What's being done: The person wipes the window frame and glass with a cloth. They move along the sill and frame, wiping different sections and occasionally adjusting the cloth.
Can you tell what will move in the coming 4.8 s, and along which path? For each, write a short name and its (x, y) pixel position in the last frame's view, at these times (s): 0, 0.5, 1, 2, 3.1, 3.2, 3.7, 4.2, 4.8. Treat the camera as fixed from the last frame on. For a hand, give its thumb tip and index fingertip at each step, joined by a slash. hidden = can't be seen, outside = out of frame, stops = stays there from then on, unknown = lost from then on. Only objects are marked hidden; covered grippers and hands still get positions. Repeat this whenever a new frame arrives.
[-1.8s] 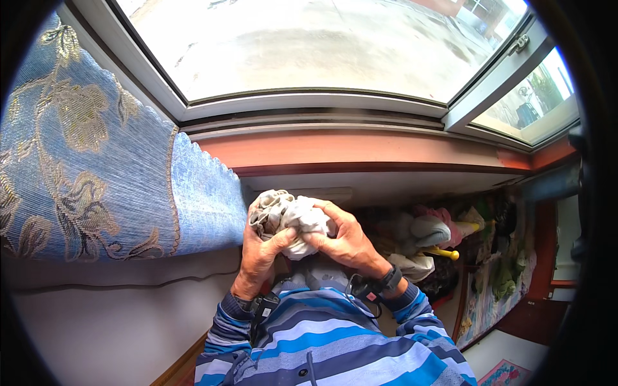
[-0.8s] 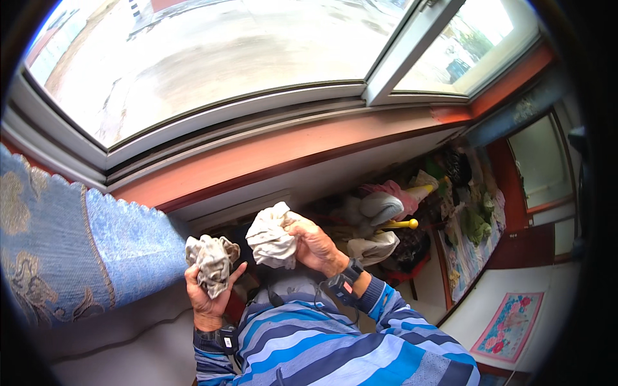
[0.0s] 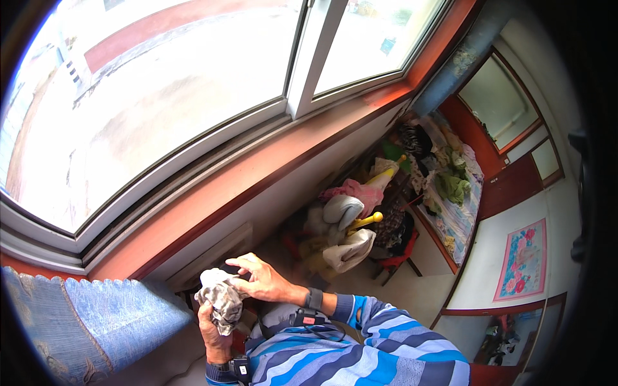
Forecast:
grey crumpled cloth: (226, 310) (245, 283) (252, 270) (259, 274) (292, 246) (293, 246) (284, 244) (188, 246) (126, 249)
white crumpled cloth: (213, 284) (227, 268) (231, 267) (213, 288) (195, 286) (182, 290) (131, 326) (132, 344) (134, 353)
blue floral curtain: (85, 321) (85, 321) (85, 321) (85, 321) (85, 321) (85, 321) (63, 357) (63, 351) (66, 346)
left hand: (205, 303)/(214, 285) (230, 279)/(225, 267) (228, 269)/(239, 264) (221, 292)/(222, 281) (198, 289)/(189, 280) (186, 293)/(177, 284) (133, 325)/(120, 322) (132, 343)/(122, 344) (140, 354)/(129, 355)
right hand: (232, 284)/(228, 262) (242, 301)/(239, 255) (258, 285)/(247, 250) (299, 272)/(263, 260) (313, 234)/(294, 226) (312, 233)/(295, 226) (299, 238)/(280, 222) (190, 253)/(183, 225) (119, 278)/(108, 258)

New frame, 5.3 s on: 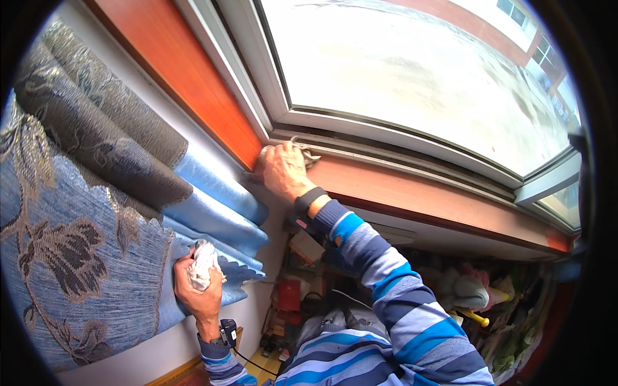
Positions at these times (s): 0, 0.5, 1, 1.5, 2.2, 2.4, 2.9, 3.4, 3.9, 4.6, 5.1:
grey crumpled cloth: (300, 155) (389, 178) (401, 173) (291, 150) (310, 162) (308, 162) (270, 168) (304, 164) (307, 163) (310, 163) (391, 191)
blue floral curtain: (114, 222) (105, 227) (99, 240) (93, 236) (97, 249) (96, 246) (97, 254) (100, 242) (91, 252) (117, 231) (116, 232)
right hand: (269, 169)/(273, 156) (390, 189)/(395, 177) (404, 177)/(405, 153) (293, 156)/(287, 142) (270, 174)/(268, 168) (273, 181)/(264, 176) (274, 173)/(261, 161) (272, 183)/(259, 175) (295, 186)/(287, 181) (293, 190)/(286, 182) (388, 210)/(379, 198)

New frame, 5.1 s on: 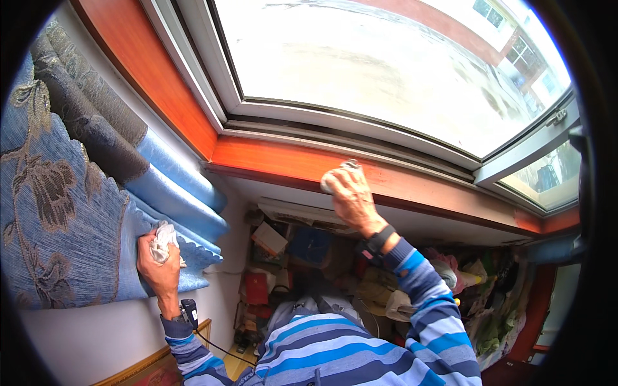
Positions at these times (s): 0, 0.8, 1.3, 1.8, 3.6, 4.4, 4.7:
grey crumpled cloth: (340, 174) (420, 194) (425, 205) (431, 189) (416, 183) stops
white crumpled cloth: (164, 242) (159, 243) (163, 242) (162, 241) hidden (229, 186) (223, 173)
blue floral curtain: (89, 198) (118, 208) (108, 215) (109, 219) (209, 192) (242, 224) (259, 169)
left hand: (169, 245)/(157, 238) (162, 245)/(152, 235) (165, 244)/(155, 234) (166, 244)/(155, 232) (182, 219)/(162, 212) (232, 187)/(219, 176) (226, 175)/(215, 164)
right hand: (339, 193)/(328, 181) (423, 208)/(415, 196) (426, 201)/(422, 186) (439, 183)/(433, 166) (413, 187)/(414, 180) (415, 189)/(417, 181) (415, 191)/(417, 184)

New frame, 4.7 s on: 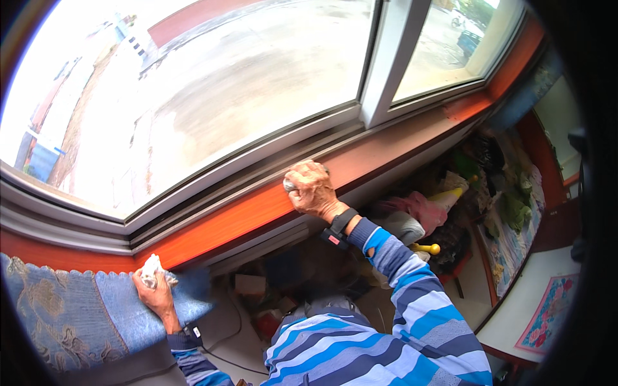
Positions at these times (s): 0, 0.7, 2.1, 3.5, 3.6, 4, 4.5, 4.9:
grey crumpled cloth: (292, 183) (292, 185) (374, 151) (302, 169) stops
white crumpled cloth: (154, 271) (175, 246) (182, 243) (177, 240) (176, 239) (179, 229) (176, 234) (173, 236)
left hand: (156, 271)/(145, 269) (179, 244)/(168, 243) (185, 241)/(174, 237) (178, 239)/(171, 231) (185, 238)/(173, 235) (183, 232)/(174, 233) (182, 233)/(173, 235) (176, 237)/(168, 232)
right hand: (296, 187)/(293, 180) (299, 190)/(291, 179) (387, 140)/(372, 131) (299, 176)/(303, 158) stops

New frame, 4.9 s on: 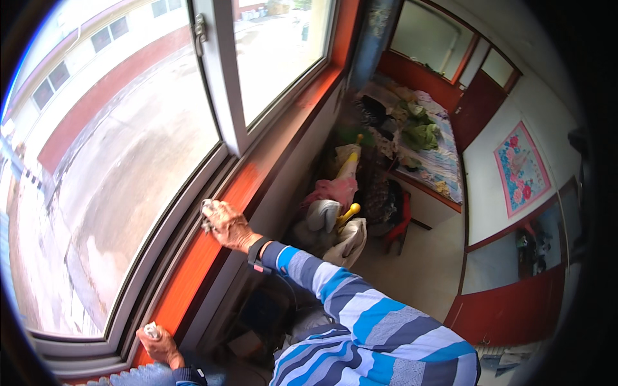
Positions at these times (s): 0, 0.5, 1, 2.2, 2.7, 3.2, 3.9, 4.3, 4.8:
grey crumpled cloth: (209, 214) (210, 214) (211, 215) (275, 142) (190, 276) (268, 173) (162, 275) (137, 316) (155, 280)
white crumpled cloth: (152, 331) (154, 332) (156, 333) (160, 337) (159, 338) (159, 338) (165, 339) (165, 333) (172, 343)
left hand: (154, 330)/(146, 330) (157, 331)/(147, 331) (158, 331)/(147, 331) (162, 333)/(151, 334) (160, 335)/(150, 336) (161, 335)/(150, 336) (167, 336)/(156, 338) (166, 328)/(155, 333) (171, 332)/(156, 336)
right hand: (208, 225)/(206, 207) (213, 229)/(207, 209) (215, 227)/(207, 208) (274, 149)/(271, 143) (197, 286)/(191, 280) (267, 173)/(261, 163) (173, 276)/(158, 278) (148, 317)/(138, 319) (135, 353)/(136, 350)

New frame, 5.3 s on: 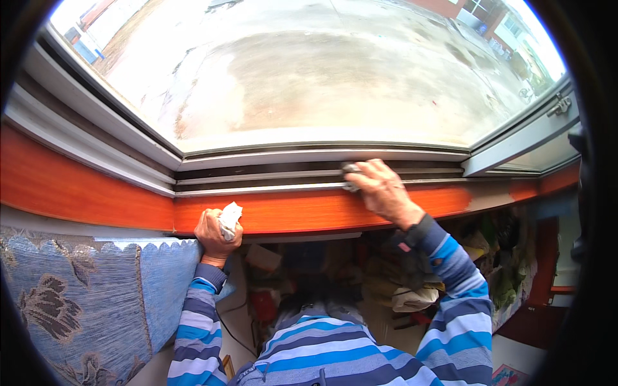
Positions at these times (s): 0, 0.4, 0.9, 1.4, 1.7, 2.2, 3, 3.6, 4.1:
grey crumpled cloth: (351, 177) (431, 173) (340, 173) (416, 168) (436, 173) (436, 173) (453, 177) (445, 184) (443, 184)
white crumpled cloth: (230, 220) (228, 220) (221, 216) (218, 215) (212, 217) (207, 216) (205, 217) (206, 212) (205, 208)
left hand: (234, 221)/(221, 212) (232, 220)/(219, 213) (224, 216)/(213, 207) (222, 217)/(210, 208) (216, 218)/(206, 208) (211, 217)/(203, 208) (208, 218)/(200, 208) (210, 213)/(201, 205) (210, 207)/(203, 200)
right hand: (365, 186)/(353, 177) (440, 182)/(431, 168) (346, 185)/(342, 180) (418, 180)/(414, 169) (436, 180)/(434, 171) (435, 182)/(433, 178) (451, 188)/(455, 174) (442, 197)/(446, 185) (438, 193)/(443, 184)

